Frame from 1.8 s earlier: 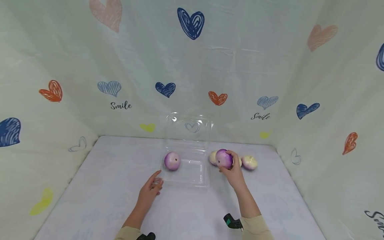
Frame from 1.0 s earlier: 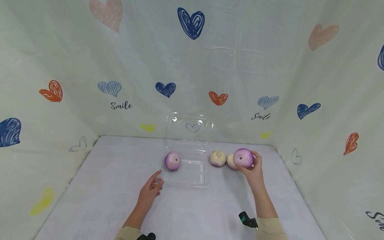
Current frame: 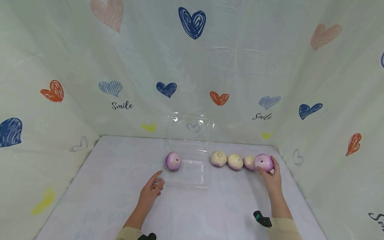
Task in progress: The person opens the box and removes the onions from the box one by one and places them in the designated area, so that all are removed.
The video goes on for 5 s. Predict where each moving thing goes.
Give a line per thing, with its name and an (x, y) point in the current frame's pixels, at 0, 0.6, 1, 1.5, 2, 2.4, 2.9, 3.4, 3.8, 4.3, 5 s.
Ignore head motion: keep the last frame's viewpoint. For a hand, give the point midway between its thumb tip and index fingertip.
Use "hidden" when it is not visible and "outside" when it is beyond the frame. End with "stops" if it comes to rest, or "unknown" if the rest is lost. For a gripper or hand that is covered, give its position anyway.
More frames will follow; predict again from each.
right hand: (266, 163) (273, 162) (273, 163) (273, 165) (271, 167) (271, 168) (272, 168) (271, 167) (260, 164) (238, 158) (206, 155)

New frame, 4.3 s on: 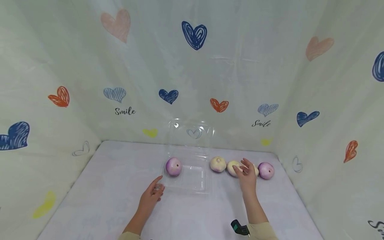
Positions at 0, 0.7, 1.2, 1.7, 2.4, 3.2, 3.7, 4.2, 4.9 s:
small purple onion: (174, 167) (174, 167) (174, 167) (174, 167) (173, 166) (173, 167) (175, 167) (183, 162) (202, 159)
right hand: (237, 164) (206, 159) (188, 161) (177, 164) (168, 168) (167, 169) (169, 168) (178, 163) (198, 160)

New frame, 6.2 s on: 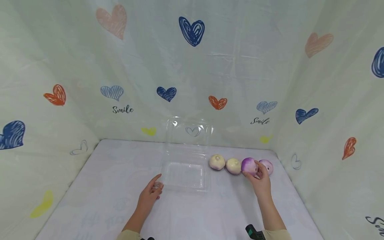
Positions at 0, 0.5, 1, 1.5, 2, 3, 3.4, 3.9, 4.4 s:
small purple onion: (250, 167) (267, 171) (277, 172) (282, 173) stops
right hand: (249, 169) (268, 172) (278, 171) (283, 172) (285, 172) (285, 171) (284, 172) (284, 173) (285, 175)

